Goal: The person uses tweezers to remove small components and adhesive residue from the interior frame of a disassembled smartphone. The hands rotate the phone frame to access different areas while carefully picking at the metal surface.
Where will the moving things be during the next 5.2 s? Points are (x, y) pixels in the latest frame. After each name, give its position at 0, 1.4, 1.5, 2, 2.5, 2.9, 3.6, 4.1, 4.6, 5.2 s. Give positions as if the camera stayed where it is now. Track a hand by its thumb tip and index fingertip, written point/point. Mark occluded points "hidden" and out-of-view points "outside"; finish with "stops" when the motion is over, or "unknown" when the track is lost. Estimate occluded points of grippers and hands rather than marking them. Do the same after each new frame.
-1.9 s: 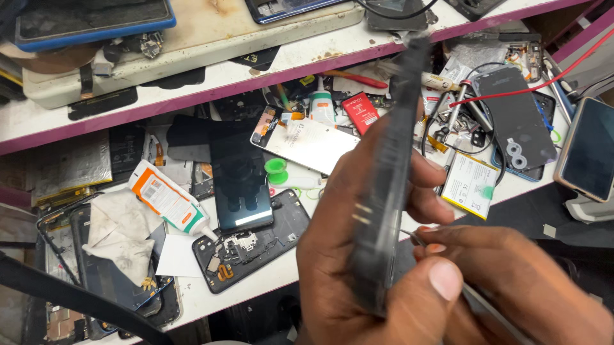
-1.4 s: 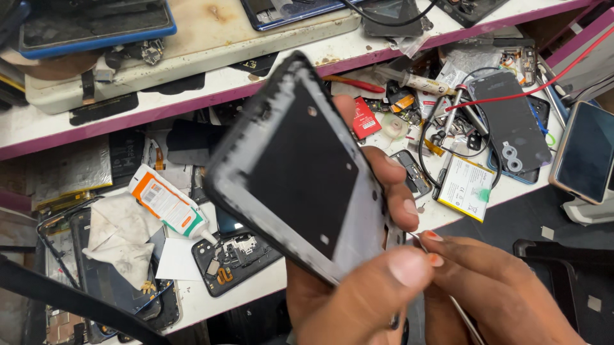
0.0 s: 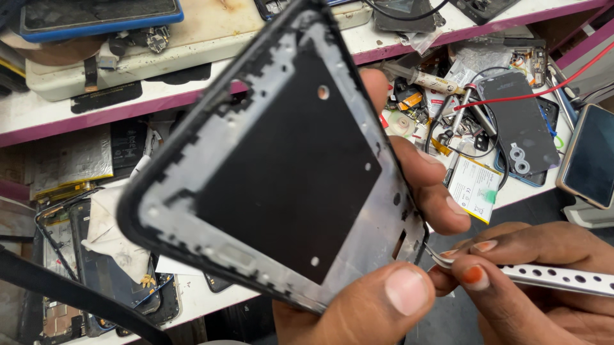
black and silver phone frame: (321, 196) (347, 193) (387, 194) (541, 265) (566, 272) (488, 203) (356, 189) (353, 189) (350, 189) (332, 185)
curved metal tweezers: (537, 275) (534, 267) (526, 261) (527, 266) (527, 272) (528, 277) (515, 244) (498, 232) (492, 231) (555, 245)
left hand: (495, 297)/(385, 119) (384, 240)/(406, 125) (380, 232)/(416, 119) (479, 316)/(511, 158) outside/(523, 178) (521, 250)/(465, 141) (395, 221)/(379, 128) (387, 221)/(383, 128) (382, 219)/(380, 124) (359, 211)/(363, 118)
right hand: (476, 266)/(494, 255) (467, 260)/(446, 231) (467, 260)/(447, 232) (461, 254)/(449, 223) (454, 258)/(443, 225) (449, 266)/(437, 231) (452, 250)/(430, 249) (459, 247)/(427, 245) (469, 247)/(429, 242) (524, 245)/(513, 277)

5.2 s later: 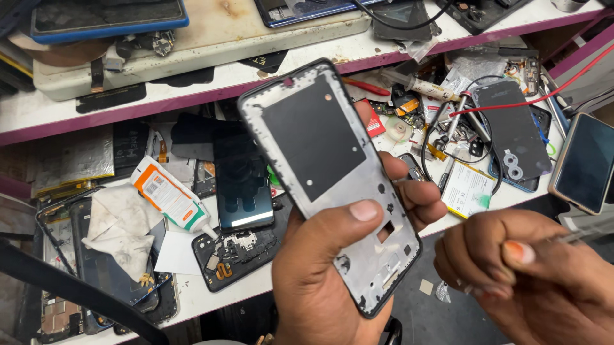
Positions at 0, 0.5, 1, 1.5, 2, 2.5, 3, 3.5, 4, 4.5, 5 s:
black and silver phone frame: (333, 185) (327, 190) (515, 292) (473, 272) (421, 205) (412, 199) (426, 207) (431, 210) (430, 209) (429, 215) (412, 210)
curved metal tweezers: (547, 244) (534, 246) outside (597, 199) (533, 249) (540, 270) (473, 343) (440, 343) (435, 342) (407, 340) outside
left hand: (359, 209)/(362, 122) (360, 205)/(348, 113) (316, 171)/(460, 182) (436, 192)/(503, 236) (359, 162)/(448, 180) (349, 159)/(439, 174) (376, 179)/(457, 194) (385, 173)/(457, 196) (383, 173)/(454, 194) (375, 170)/(448, 184) (351, 166)/(435, 174)
right hand: (517, 244)/(507, 276) (484, 244)/(463, 266) (556, 182)/(510, 208) outside/(564, 192) (530, 233)/(506, 221) (514, 267)/(504, 253) (471, 324)/(467, 310) (430, 322)/(431, 316) (440, 325)/(435, 314) (427, 321)/(414, 317) (416, 321)/(406, 311)

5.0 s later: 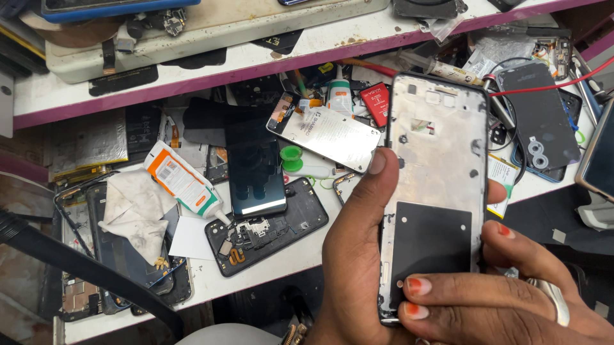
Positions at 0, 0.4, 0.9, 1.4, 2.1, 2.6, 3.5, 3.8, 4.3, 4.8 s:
black and silver phone frame: (435, 199) (410, 195) (394, 188) (359, 173) (383, 175) (364, 173) (305, 171) (309, 170) (315, 165) (370, 169)
curved metal tweezers: (424, 340) (422, 336) (424, 334) (464, 336) (441, 338) (415, 339) (438, 337) (458, 336) (442, 338) (441, 339)
left hand: (369, 152)/(460, 161) (337, 157)/(447, 158) (318, 157)/(441, 160) (268, 171)/(385, 114) (310, 174)/(419, 116) (288, 195)/(417, 127) (222, 234)/(363, 119) (229, 232)/(373, 120) (251, 237)/(384, 121) unknown
right hand: (433, 314)/(423, 304) (443, 296)/(446, 281) (431, 308)/(418, 298) (477, 317)/(469, 302) (460, 342)/(464, 327) outside/(439, 325) (457, 337)/(457, 324) (482, 321)/(484, 322) (463, 321)/(467, 319) outside/(454, 318)

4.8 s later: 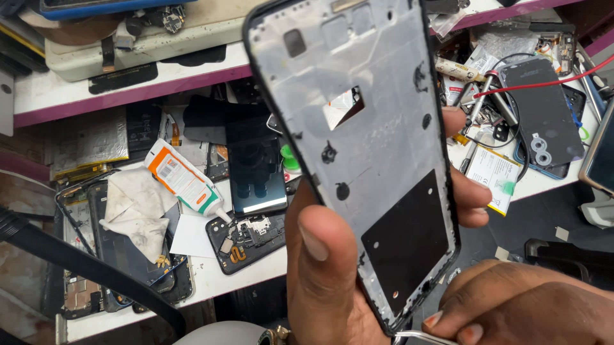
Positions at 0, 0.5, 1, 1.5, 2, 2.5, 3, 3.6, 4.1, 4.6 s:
black and silver phone frame: (372, 172) (384, 164) (339, 165) (328, 174) (378, 179) (346, 173) (320, 165) (325, 155) (375, 155) (390, 153)
curved metal tweezers: (443, 340) (430, 338) (411, 338) (410, 340) (435, 339) (469, 336) (446, 333) (538, 310) (534, 294) (530, 296)
right hand: outside/(456, 320) outside/(451, 322) outside/(446, 331) outside/(444, 329) outside/(456, 329) (485, 333)/(471, 306) (464, 334)/(449, 313) (531, 309)/(508, 272) (530, 284)/(516, 241) (483, 277)/(503, 254)

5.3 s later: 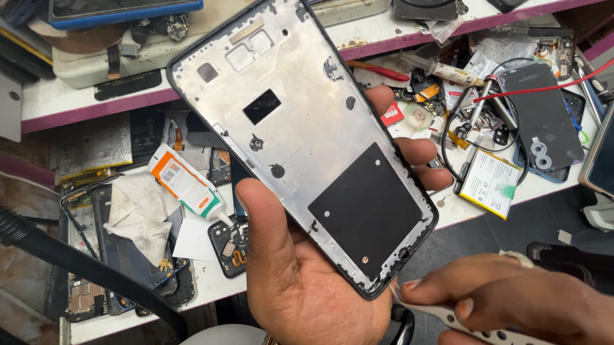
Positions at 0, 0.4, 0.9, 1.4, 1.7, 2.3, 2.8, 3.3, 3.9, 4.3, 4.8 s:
black and silver phone frame: (312, 149) (311, 146) (312, 147) (343, 172) (362, 189) (360, 187) (357, 186) (355, 186) (350, 183) (355, 173) (383, 183)
curved metal tweezers: (485, 333) (475, 331) (456, 337) (482, 323) (454, 331) (441, 332) (440, 332) (438, 333) (443, 333) (446, 330) (437, 330)
left hand: (228, 191)/(343, 104) (228, 185)/(343, 113) (228, 185)/(338, 99) (251, 189)/(371, 125) (250, 177)/(392, 139) (257, 162)/(388, 133) (248, 162)/(389, 140) (251, 164)/(377, 122) (246, 160)/(379, 124) (261, 165)/(385, 121) (301, 151)/(426, 135)
right hand: (450, 331)/(469, 305) (480, 321)/(507, 330) (446, 320)/(468, 331) (464, 301)/(476, 308) (463, 301)/(482, 318) (464, 315)/(468, 313) (477, 344)/(457, 322) (469, 338)/(460, 316) (470, 344)/(461, 322) (472, 340)/(474, 318) outside/(471, 342)

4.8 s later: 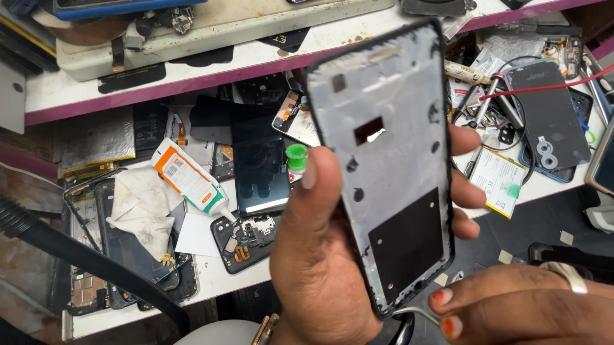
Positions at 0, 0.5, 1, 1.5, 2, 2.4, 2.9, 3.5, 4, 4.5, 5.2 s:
black and silver phone frame: (389, 177) (375, 178) (337, 164) (353, 156) (362, 156) (354, 154) (345, 156) (357, 159) (379, 160) (500, 180) (357, 164)
curved metal tweezers: (441, 327) (411, 322) (419, 330) (453, 326) (447, 323) (439, 322) (462, 334) (454, 327) (451, 325) (445, 328) (436, 334)
left hand: (307, 144)/(431, 130) (278, 149)/(413, 134) (228, 166)/(370, 123) (252, 182)/(389, 109) (273, 177)/(398, 99) (268, 193)/(397, 97) (244, 201)/(389, 117) (263, 191)/(410, 104) unknown
right hand: outside/(475, 339) outside (445, 337)/(449, 332) (469, 326)/(451, 307) (463, 332)/(449, 298) (436, 316)/(438, 298) (458, 309)/(461, 304) (474, 331)/(456, 305) (462, 340)/(451, 304) outside/(444, 322) (458, 328)/(436, 310)

